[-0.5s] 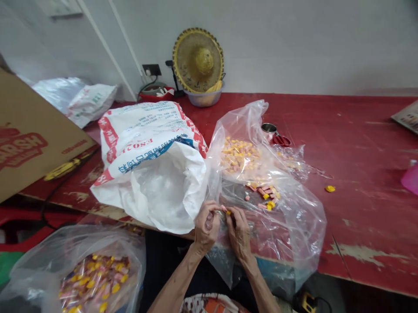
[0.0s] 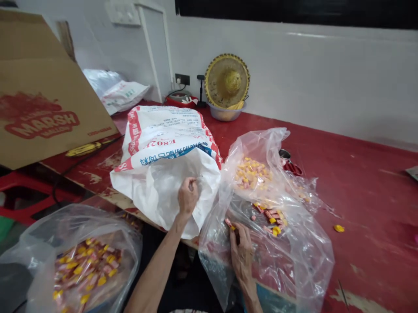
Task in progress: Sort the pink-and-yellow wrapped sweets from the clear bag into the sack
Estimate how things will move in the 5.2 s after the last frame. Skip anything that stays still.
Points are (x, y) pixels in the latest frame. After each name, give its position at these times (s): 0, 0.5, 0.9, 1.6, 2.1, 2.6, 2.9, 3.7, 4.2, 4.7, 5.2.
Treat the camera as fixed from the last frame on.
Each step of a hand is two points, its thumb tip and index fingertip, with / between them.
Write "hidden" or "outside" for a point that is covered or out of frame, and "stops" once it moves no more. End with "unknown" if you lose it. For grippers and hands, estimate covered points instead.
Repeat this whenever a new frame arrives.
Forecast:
pink-and-yellow sweet: (231, 225) (230, 228) (229, 225) (243, 227) hidden hidden hidden (249, 227) stops
small clear plastic tube: hidden hidden (180, 183) (237, 216) hidden hidden hidden hidden hidden hidden hidden
right hand: (233, 228)/(228, 223) (233, 231)/(228, 222) (232, 226)/(227, 221) (246, 228)/(242, 227) (259, 242)/(253, 231) (257, 240)/(250, 230) (255, 239)/(251, 229) (258, 238)/(252, 230) (257, 238)/(250, 230) (257, 238)/(250, 229) (259, 241)/(252, 233)

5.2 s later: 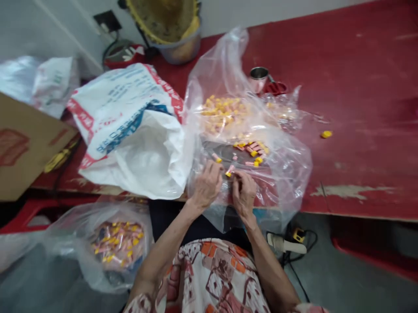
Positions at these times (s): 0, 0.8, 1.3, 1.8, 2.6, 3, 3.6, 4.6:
pink-and-yellow sweet: (217, 158) (217, 158) (217, 158) (217, 158) (217, 158) (217, 158) (217, 158) (215, 167)
left hand: (217, 175)/(222, 173) (146, 212)/(149, 205) (195, 180)/(198, 177) (221, 169)/(223, 162) (215, 177)/(220, 170) (212, 183)/(215, 176) (119, 223)/(120, 222) (212, 171)/(217, 167)
right hand: (236, 178)/(231, 173) (233, 182)/(242, 168) (236, 179)/(243, 167) (240, 179)/(246, 168) (235, 179)/(238, 170) (231, 180)/(235, 173) (231, 179)/(230, 175) (232, 179)/(227, 174)

